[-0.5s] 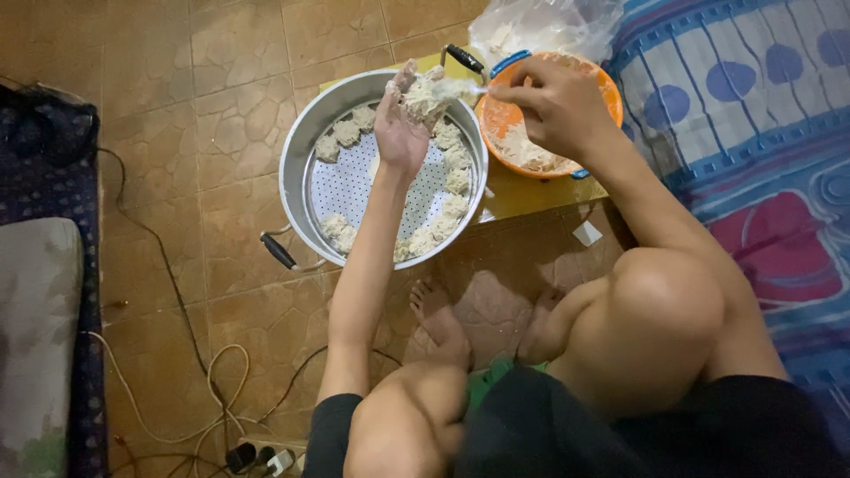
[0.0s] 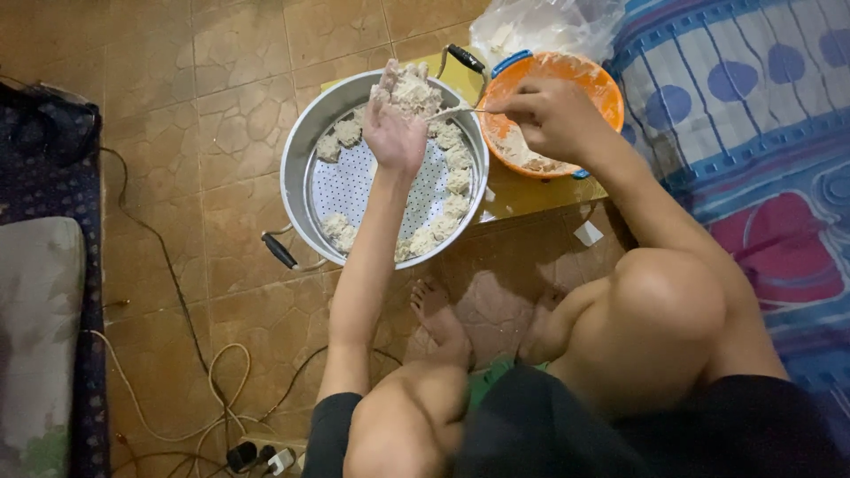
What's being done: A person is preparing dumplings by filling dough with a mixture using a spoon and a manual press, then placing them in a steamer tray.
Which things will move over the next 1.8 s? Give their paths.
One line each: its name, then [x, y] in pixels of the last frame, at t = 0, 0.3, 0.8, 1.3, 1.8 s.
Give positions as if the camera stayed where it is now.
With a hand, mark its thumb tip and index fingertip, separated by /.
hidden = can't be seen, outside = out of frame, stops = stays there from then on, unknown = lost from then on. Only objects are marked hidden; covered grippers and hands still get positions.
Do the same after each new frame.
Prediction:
metal spoon: [465, 110] [462, 104] [475, 85] [475, 81] [465, 87]
right hand: [518, 115]/[497, 110] [502, 115]/[480, 110] [521, 101]/[494, 94] [530, 94]/[501, 90] [510, 104]/[486, 98]

